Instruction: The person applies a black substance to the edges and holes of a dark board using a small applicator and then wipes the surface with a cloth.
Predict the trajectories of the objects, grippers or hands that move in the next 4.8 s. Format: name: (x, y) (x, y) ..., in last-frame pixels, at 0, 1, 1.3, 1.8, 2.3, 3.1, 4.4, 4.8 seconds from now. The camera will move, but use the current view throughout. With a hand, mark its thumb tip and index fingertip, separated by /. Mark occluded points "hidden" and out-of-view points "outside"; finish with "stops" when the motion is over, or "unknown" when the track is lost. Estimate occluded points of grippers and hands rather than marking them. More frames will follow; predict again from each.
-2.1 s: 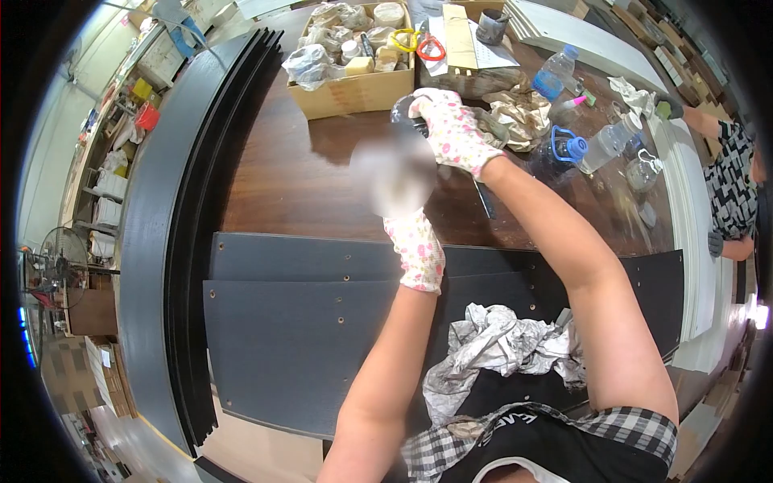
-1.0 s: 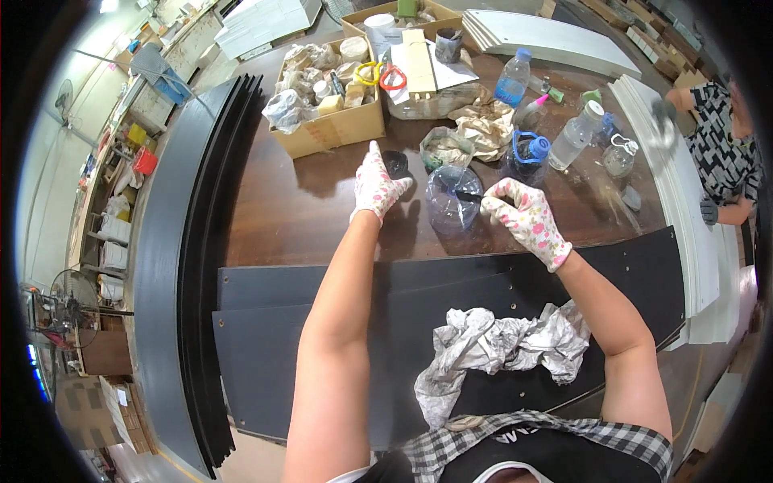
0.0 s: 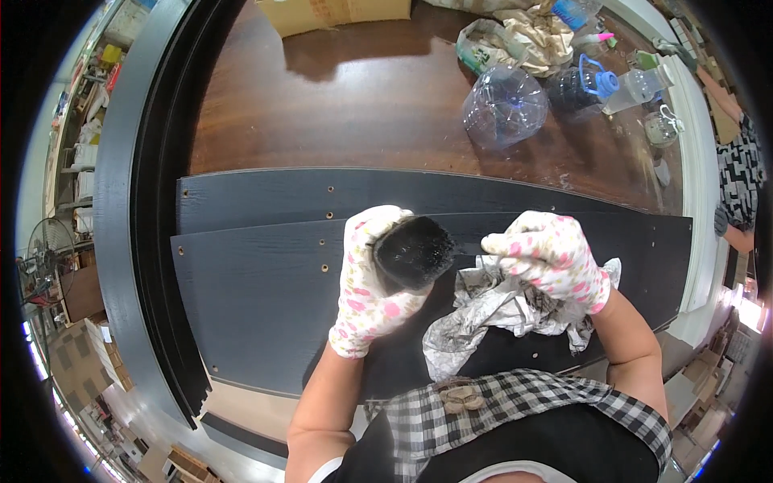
cup of black paste: (413, 254) (413, 262) (415, 262) (409, 263) (411, 261) (416, 262) (444, 307) (448, 309)
thin metal applicator blade: (469, 249) hidden hidden hidden hidden hidden (442, 205) (444, 217)
left hand: (431, 273)/(399, 219) (442, 291)/(400, 219) (443, 293)/(402, 217) (440, 287)/(400, 219) (444, 286)/(401, 215) (438, 288)/(407, 218) (441, 332)/(455, 267) (442, 339)/(458, 274)
right hand: (504, 267)/(487, 243) (481, 282)/(440, 259) (484, 290)/(440, 267) (465, 277)/(445, 268) (458, 260)/(451, 257) (479, 269)/(453, 262) (486, 204)/(447, 195) (483, 212)/(449, 208)

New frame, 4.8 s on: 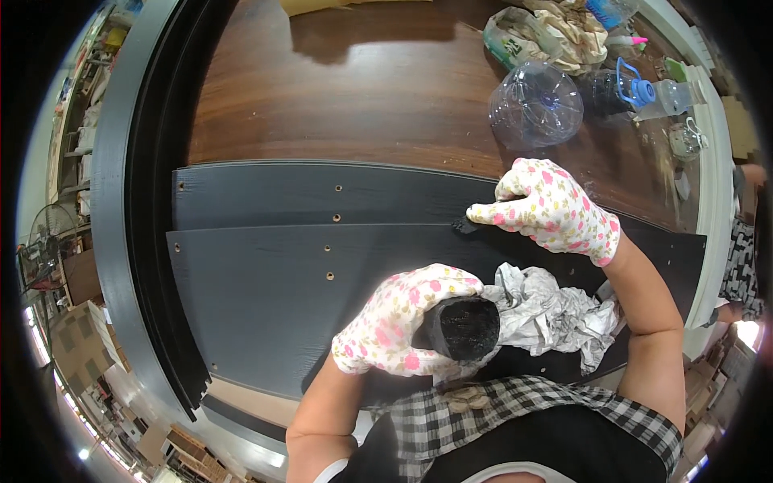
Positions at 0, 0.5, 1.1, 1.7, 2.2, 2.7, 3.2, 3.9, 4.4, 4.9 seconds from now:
clear plastic bottle-bottom cover: (535, 106) (535, 106) (535, 106) (535, 106) (535, 106) (535, 106) (535, 106) (535, 106) (535, 106) (496, 29)
cup of black paste: (463, 327) (463, 326) (465, 325) (465, 325) (464, 324) (463, 317) (454, 281) (389, 134) (431, 49) (430, 40)
thin metal applicator blade: (465, 225) (454, 223) (453, 223) (457, 218) (462, 217) (522, 160) (586, 97) (553, 69) (577, 76) (548, 29)
left hand: (454, 357)/(477, 291) (453, 357)/(478, 287) (452, 356)/(479, 285) (454, 355)/(479, 285) (450, 357)/(480, 285) (454, 348)/(475, 278) (460, 317)/(456, 243) (418, 177)/(389, 97) (422, 72)/(401, 22) (466, 28)/(445, 3)
right hand: (507, 221)/(473, 216) (496, 220)/(462, 218) (491, 217)/(459, 220) (494, 218)/(462, 217) (496, 219)/(469, 215) (539, 223)/(519, 206) (599, 146)/(595, 111) (558, 90)/(558, 60) (580, 90)/(575, 89) (545, 38)/(525, 20)

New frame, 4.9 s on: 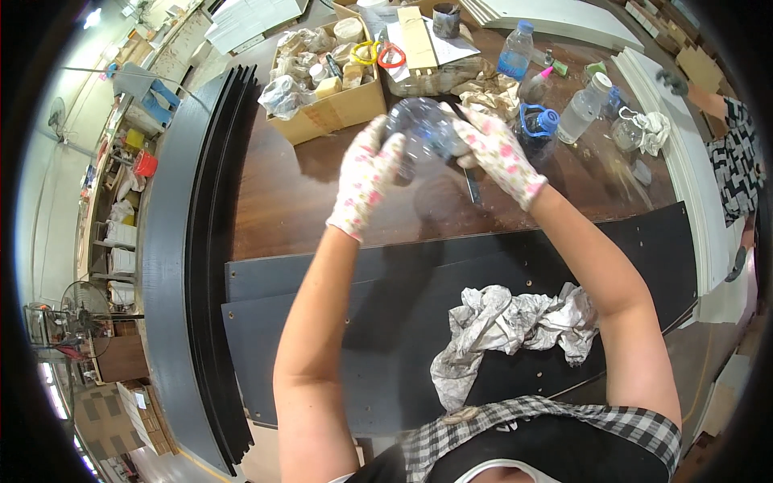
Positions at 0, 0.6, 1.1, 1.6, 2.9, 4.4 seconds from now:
clear plastic bottle-bottom cover: (419, 133) (384, 131) stops
thin metal applicator blade: (459, 112) (412, 117) (373, 107) stops
stained white cloth: (510, 328) (510, 328) (524, 320) (519, 321) (484, 290) (526, 330)
left hand: (400, 140)/(387, 122) (336, 138)/(321, 124) (490, 356)/(502, 320) (472, 346)/(475, 327) (499, 383)/(517, 368) (513, 340)/(522, 331)
right hand: (451, 124)/(440, 115) (412, 125)/(404, 109) (398, 134)/(390, 113) (482, 326)/(477, 301) (470, 285)/(458, 269) (625, 228)/(634, 203)

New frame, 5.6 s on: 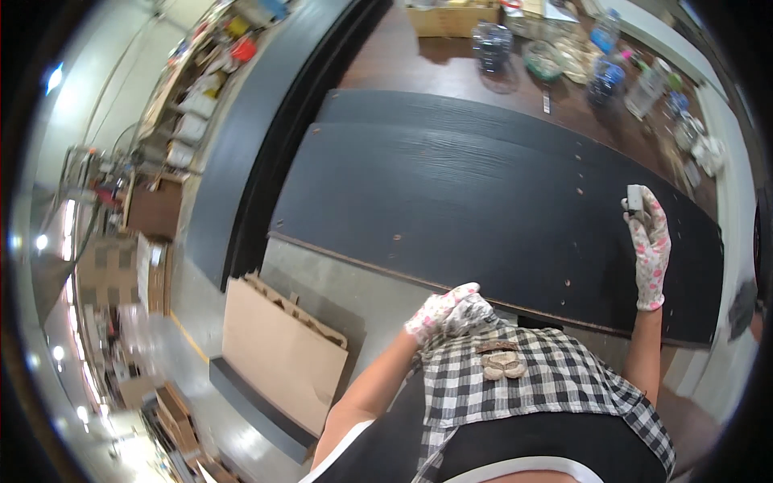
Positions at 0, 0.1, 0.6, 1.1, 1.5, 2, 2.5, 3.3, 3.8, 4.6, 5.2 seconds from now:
stained white cloth: (469, 316) (468, 321) (451, 284) (495, 116) (480, 118) (510, 132) (538, 188) (558, 186) (570, 186) (586, 153) (594, 152)
long dark board with holes: (495, 217) (492, 224) (557, 213) (626, 189) (622, 193) (559, 206) (525, 243) stops
small sponge block: (634, 200) (635, 231) (695, 267) (688, 73) (705, 81) (640, 103) (633, 136) (591, 143) (593, 136) (588, 111) (589, 113)
bottle-top cover with blue cap and handle: (606, 77) (606, 77) (606, 77) (606, 77) (606, 77) (606, 77) (606, 77) (606, 77) (634, 80) (657, 135) (657, 135)
left hand: (463, 305)/(468, 291) (458, 307)/(462, 288) (433, 246)/(437, 220) (478, 68)/(462, 26) (469, 54)/(452, 42) (516, 89)/(499, 87) (537, 149)/(526, 149) (585, 144)/(595, 140) (587, 138)/(601, 133) (586, 116)/(589, 106) (590, 117)/(597, 115)
right hand: (630, 223)/(641, 190) (633, 252)/(651, 218) (673, 280)/(724, 282) unknown

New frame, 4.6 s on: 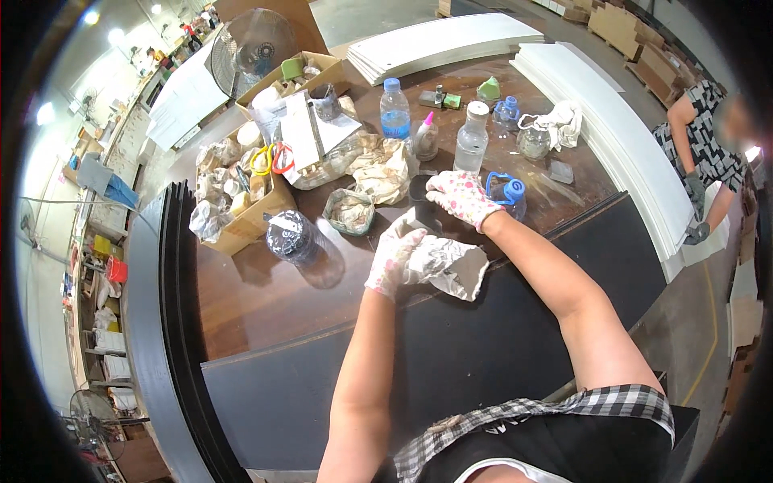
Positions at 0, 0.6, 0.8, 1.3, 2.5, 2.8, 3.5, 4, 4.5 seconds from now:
stained white cloth: (444, 264) (451, 258) (454, 259) (455, 259) (452, 254) (449, 254) (448, 266) (436, 296) (429, 303)
small sponge block: (423, 221) (425, 222) (428, 219) (426, 221) (425, 217) (421, 214) (428, 209) (436, 224) (441, 233)
flat black spreader strip: (428, 174) (429, 183) (432, 181) (425, 183) (434, 184) (437, 185) (446, 199) stops
left hand: (423, 231)/(421, 212) (428, 227)/(433, 214) (429, 228)/(434, 216) (430, 227)/(435, 218) (427, 225)/(429, 212) (421, 225)/(422, 208) (419, 223)/(425, 206) (425, 235)/(437, 219) (428, 240)/(445, 219)
right hand: (429, 196)/(432, 189) (438, 171)/(443, 169) (442, 172)/(444, 168) (439, 175)/(437, 173) (441, 175)/(440, 170) (446, 183)/(448, 181) (466, 192)/(455, 190) (479, 192)/(468, 193) (475, 193)/(464, 193)

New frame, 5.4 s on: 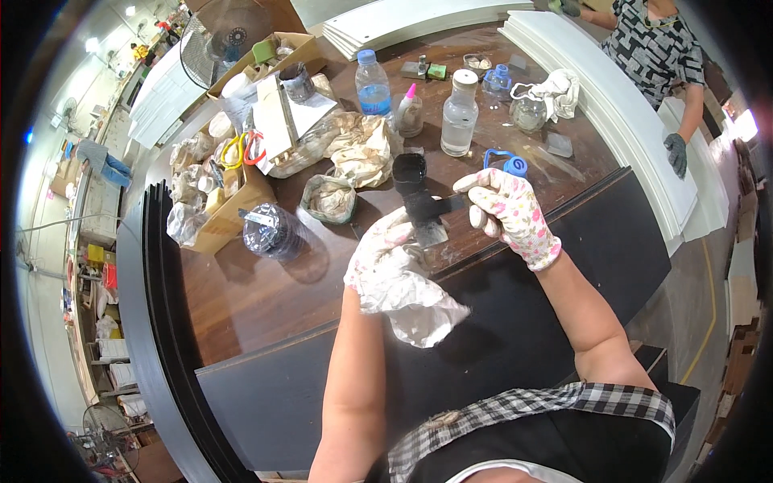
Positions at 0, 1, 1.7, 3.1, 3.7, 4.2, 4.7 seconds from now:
stained white cloth: (411, 296) (438, 271) (436, 262) (459, 332) (350, 334) (208, 366) (229, 389)
small sponge block: (426, 221) (425, 204) (424, 209) (468, 256) (497, 231) (511, 212) (517, 204)
bottle-top cover with blue cap and handle: (507, 173) (507, 173) (498, 185) (409, 166) stops
flat black spreader strip: (443, 206) (425, 157) (417, 160) hidden hidden hidden hidden
left hand: (410, 228)/(429, 205) (413, 218)/(426, 200) (421, 216)/(432, 206) (462, 269)/(470, 216) (351, 330)/(338, 320) (226, 361)/(220, 360) (241, 384)/(230, 376)
right hand: (481, 183)/(466, 182) (432, 145)/(430, 142) (508, 166)/(505, 144) (485, 247)/(462, 223) (510, 227)/(502, 203) (524, 209)/(521, 187) (523, 198)/(523, 179)

